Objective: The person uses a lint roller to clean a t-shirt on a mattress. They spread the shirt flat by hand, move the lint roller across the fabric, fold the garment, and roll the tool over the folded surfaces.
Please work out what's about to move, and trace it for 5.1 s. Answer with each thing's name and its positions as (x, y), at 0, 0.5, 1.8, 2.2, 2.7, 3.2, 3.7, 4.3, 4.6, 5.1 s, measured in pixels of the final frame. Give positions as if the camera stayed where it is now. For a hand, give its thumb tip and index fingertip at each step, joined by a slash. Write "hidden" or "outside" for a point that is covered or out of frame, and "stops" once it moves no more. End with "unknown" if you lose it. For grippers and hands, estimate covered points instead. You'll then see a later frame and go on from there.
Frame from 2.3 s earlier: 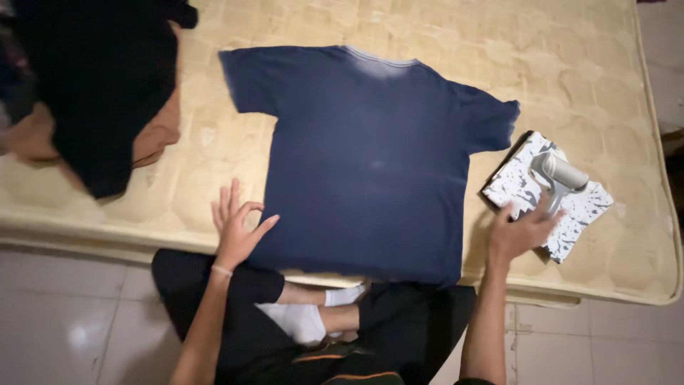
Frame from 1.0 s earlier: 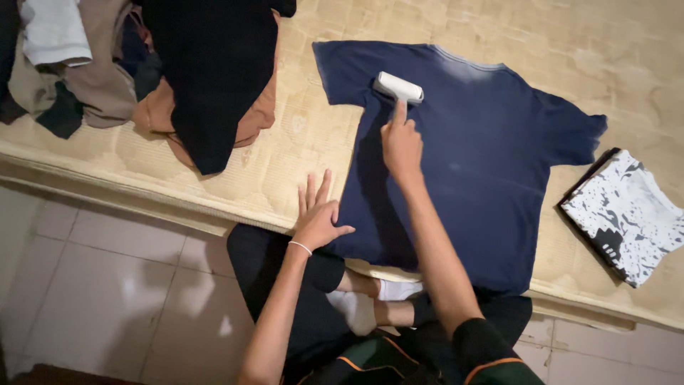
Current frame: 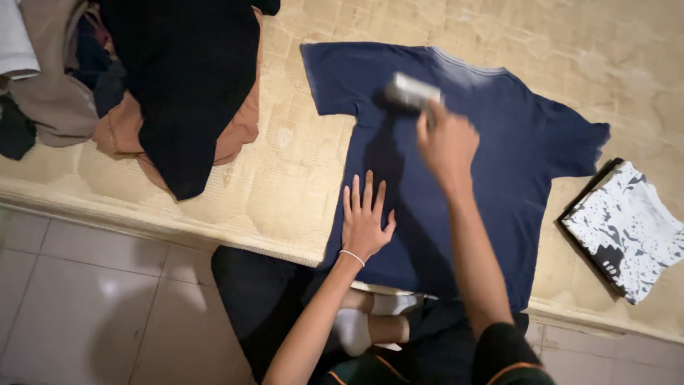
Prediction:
white lint roller with grey handle: (419, 96) (439, 48) (494, 83) (500, 118) (521, 120) (543, 112) (552, 98) (535, 106) (533, 156) (515, 272)
left hand: (392, 214)/(382, 179) (391, 213)/(381, 182) (403, 222)/(390, 182) (461, 261)/(469, 230) (459, 262)/(467, 232) (459, 262)/(467, 232) (458, 263)/(465, 232) (460, 261)/(468, 231) (461, 262)/(469, 232) (472, 295)/(466, 237)
right hand: (424, 116)/(431, 101) (440, 70)/(452, 52) (495, 104)/(507, 89) (500, 139)/(510, 126) (527, 133)/(537, 124) (531, 146)/(548, 134) (543, 127)/(560, 111) (518, 135)/(541, 116) (516, 189)/(536, 170) (497, 307)/(516, 294)

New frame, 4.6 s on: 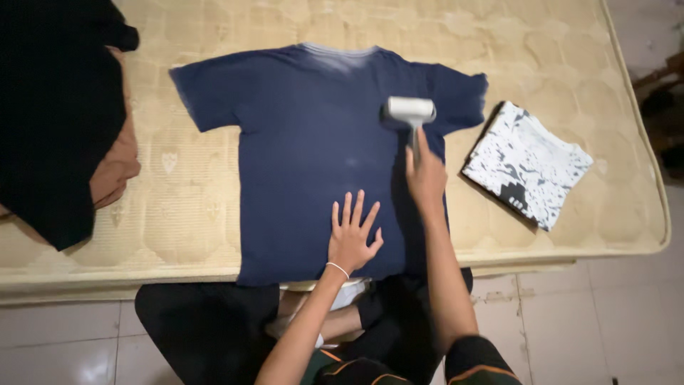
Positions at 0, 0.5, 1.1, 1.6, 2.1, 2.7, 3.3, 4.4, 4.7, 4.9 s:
white lint roller with grey handle: (411, 115) (419, 227) (423, 189) (410, 262) (403, 154) (380, 247) (353, 174) (307, 218) (368, 221) (310, 225)
left hand: (379, 233)/(377, 203) (396, 261)/(374, 208) (389, 272)/(381, 215) (379, 277)/(375, 229) (356, 276)/(356, 248) (251, 281)/(231, 253) (236, 277)/(225, 276) (244, 281)/(225, 279) (236, 256)/(217, 254) (221, 254)/(214, 258)
right hand: (409, 150)/(420, 127) (416, 265)/(430, 248) (417, 228)/(429, 212) (413, 303)/(426, 287) (394, 192)/(409, 169) (385, 291)/(394, 270) (345, 216)/(362, 189) (348, 228)/(329, 209) (409, 229)/(390, 211) (356, 232)/(332, 216)

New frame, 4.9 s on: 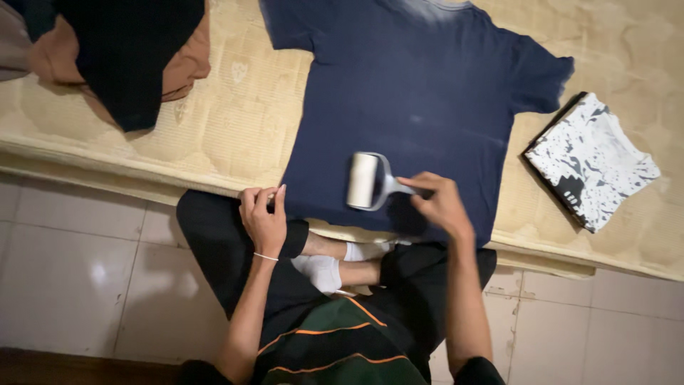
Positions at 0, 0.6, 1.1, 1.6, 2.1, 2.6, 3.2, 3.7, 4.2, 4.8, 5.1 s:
white lint roller with grey handle: (374, 183) (411, 201) (344, 138) (361, 165) (342, 39) (358, 76) outside outside (421, 42) (449, 64) (466, 23)
left hand: (284, 188)/(277, 190) (324, 185)/(332, 170) (334, 200)/(317, 191) (336, 186)/(323, 177) (350, 185)/(341, 155) (352, 136)/(329, 106) (357, 139)/(328, 107) (357, 136)/(327, 109) (404, 153)/(391, 119) (404, 159)/(397, 125) (403, 160)/(395, 125)
right hand: (418, 200)/(399, 179) (447, 222)/(436, 199) (366, 176)/(368, 146) (361, 195)/(369, 169) (346, 73)/(348, 45) (361, 102)/(363, 79) (364, 11)/outside (388, 3)/outside (415, 67)/(423, 55) (461, 63)/(465, 53) (459, 40)/(468, 25)

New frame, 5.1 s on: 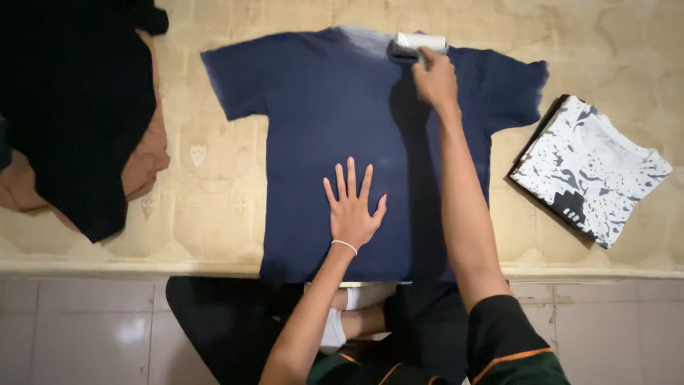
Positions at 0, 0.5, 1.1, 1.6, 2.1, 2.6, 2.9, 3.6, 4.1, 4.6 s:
white lint roller with grey handle: (421, 47) (456, 109) (473, 117) (468, 59) (467, 111) (470, 141) (467, 182) (468, 278) (468, 274) (468, 81)
left hand: (384, 198)/(368, 165) (389, 201)/(375, 169) (389, 199)/(375, 167) (384, 199)/(372, 167) (387, 199)/(375, 168) (388, 198)/(377, 168) (404, 208)/(397, 181) (456, 242)/(463, 219) (456, 307)/(475, 281) (426, 286)/(434, 247)
right hand: (417, 66)/(424, 48) (446, 130)/(458, 112) (471, 142)/(479, 123) (457, 86)/(473, 70) (454, 137)/(467, 120) (455, 173)/(467, 154) (452, 214)/(466, 195) (457, 316)/(473, 297) (465, 318)/(481, 295) (459, 110)/(473, 85)

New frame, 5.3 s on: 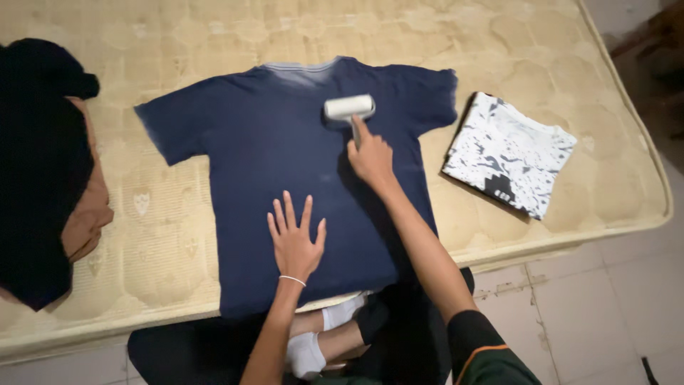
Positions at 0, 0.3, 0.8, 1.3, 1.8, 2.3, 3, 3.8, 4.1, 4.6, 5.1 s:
white lint roller with grey handle: (351, 112) (335, 56) (308, 74) (268, 79) (236, 87) (235, 94) (242, 162) (225, 196) (234, 258) (233, 264) (287, 330)
left hand: (323, 221)/(308, 196) (319, 221)/(304, 195) (317, 223)/(301, 196) (317, 221)/(300, 193) (317, 221)/(298, 193) (315, 216)/(297, 190) (314, 215)/(297, 189) (231, 318)/(203, 316) (240, 321)/(214, 322) (234, 328)/(205, 328) (216, 337)/(196, 336)
right hand: (352, 141)/(357, 114) (335, 83)/(341, 58) (309, 99)/(313, 74) (274, 101)/(274, 76) (245, 105)/(244, 85) (235, 118)/(239, 96) (243, 192)/(246, 153) (219, 232)/(229, 192) (227, 298)/(236, 254) (234, 307)/(235, 265) (307, 371)/(287, 344)

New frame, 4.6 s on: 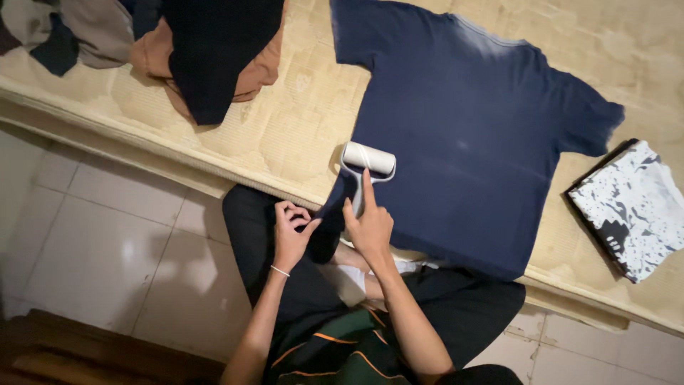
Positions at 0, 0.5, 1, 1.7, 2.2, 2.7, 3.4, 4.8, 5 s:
white lint roller with grey handle: (367, 169) (374, 248) (392, 177) (366, 202) (413, 189) (416, 225) (464, 143) (512, 206) (494, 283)
left hand: (320, 222)/(299, 209) (311, 220)/(299, 209) (333, 184)/(323, 171) (333, 179)/(324, 168) (366, 204)/(361, 170) (368, 196)/(348, 165) (411, 217)/(410, 185) (465, 254)/(464, 213) (470, 230)/(470, 209)
right hand: (346, 204)/(368, 171) (373, 289)/(372, 258) (364, 205)/(392, 176) (345, 239)/(368, 205) (392, 223)/(409, 193) (407, 264)/(415, 232) (450, 178)/(464, 142) (499, 244)/(511, 213) (480, 317)/(494, 288)

